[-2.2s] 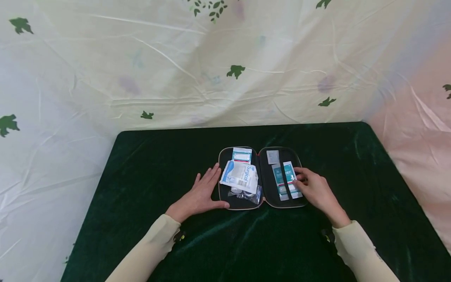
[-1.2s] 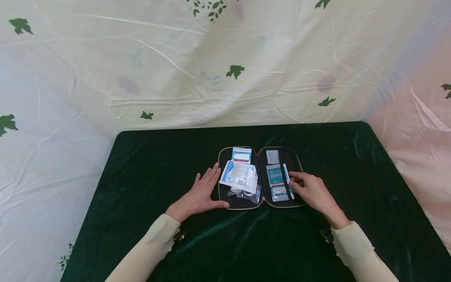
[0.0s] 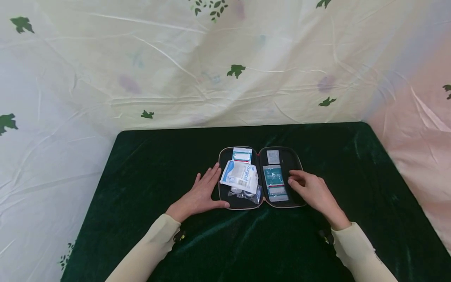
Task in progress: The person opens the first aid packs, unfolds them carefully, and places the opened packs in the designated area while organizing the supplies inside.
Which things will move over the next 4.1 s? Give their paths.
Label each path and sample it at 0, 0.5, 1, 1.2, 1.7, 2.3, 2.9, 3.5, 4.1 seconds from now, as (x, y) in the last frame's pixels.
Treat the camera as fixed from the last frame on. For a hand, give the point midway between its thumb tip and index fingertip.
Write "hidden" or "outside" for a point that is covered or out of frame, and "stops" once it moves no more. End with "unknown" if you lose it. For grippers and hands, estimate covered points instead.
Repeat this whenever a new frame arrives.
right hand: (290, 176) (278, 171) (257, 175) (251, 178) (246, 183) (243, 188) (247, 167) (247, 153) (247, 150)

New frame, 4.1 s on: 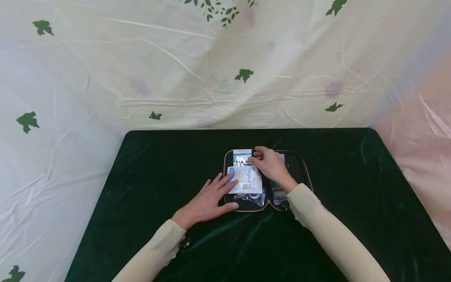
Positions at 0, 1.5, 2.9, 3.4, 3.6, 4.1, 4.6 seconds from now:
teal and white sachet: (242, 158) (253, 151) (288, 157) (300, 166) (305, 169) (308, 176) (306, 181)
left hand: (238, 191) (240, 190) (258, 189) (271, 201) (272, 205) (273, 209) unknown
right hand: (253, 153) (263, 143) (301, 147) (313, 153) (317, 156) (317, 162) (313, 167)

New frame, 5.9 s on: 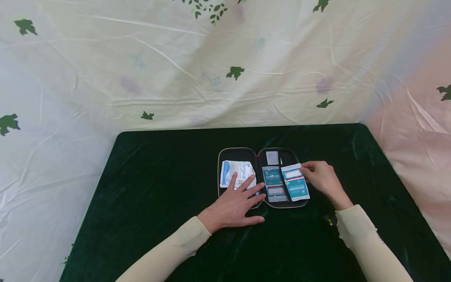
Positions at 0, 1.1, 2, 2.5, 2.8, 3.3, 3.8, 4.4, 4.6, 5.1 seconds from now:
teal and white sachet: (295, 183) (296, 182) (290, 182) (284, 183) (280, 185) (277, 185) (273, 187) stops
right hand: (300, 168) (298, 166) (293, 166) (290, 168) (290, 171) (287, 172) (287, 177) (286, 168) (280, 166) (256, 175)

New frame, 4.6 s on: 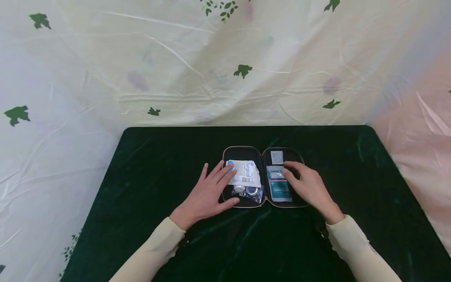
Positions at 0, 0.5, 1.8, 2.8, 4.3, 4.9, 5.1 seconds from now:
white and blue surgical dressing packet: (242, 173) (242, 173) (244, 170) (251, 165) (282, 166) (286, 162) (286, 162)
left hand: (239, 185) (230, 183) unknown
right hand: (285, 166) (261, 173) (255, 177) (267, 163) (300, 162) (273, 161) (264, 161)

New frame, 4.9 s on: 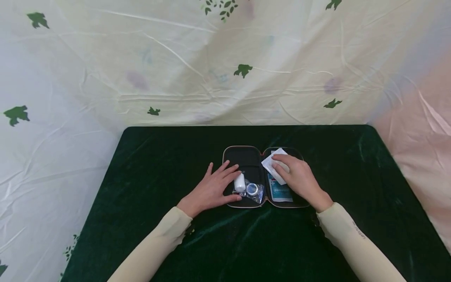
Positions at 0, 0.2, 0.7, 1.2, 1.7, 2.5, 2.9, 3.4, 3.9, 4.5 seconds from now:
wrapped white gauze roll: (240, 183) (240, 183) (240, 183) (240, 183) (240, 184) (240, 182) (240, 177) (238, 172) (237, 171) (237, 167)
right hand: (273, 162) (264, 162) (253, 164) (255, 162) (250, 164) (251, 165) stops

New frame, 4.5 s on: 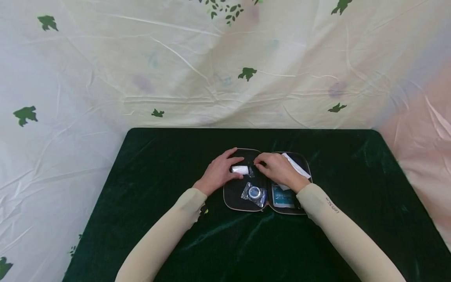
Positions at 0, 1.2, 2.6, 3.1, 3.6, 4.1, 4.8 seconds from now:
wrapped white gauze roll: (240, 170) (242, 162) stops
right hand: (256, 164) (256, 166) (256, 167) (256, 167) (255, 170) (258, 171) (258, 186)

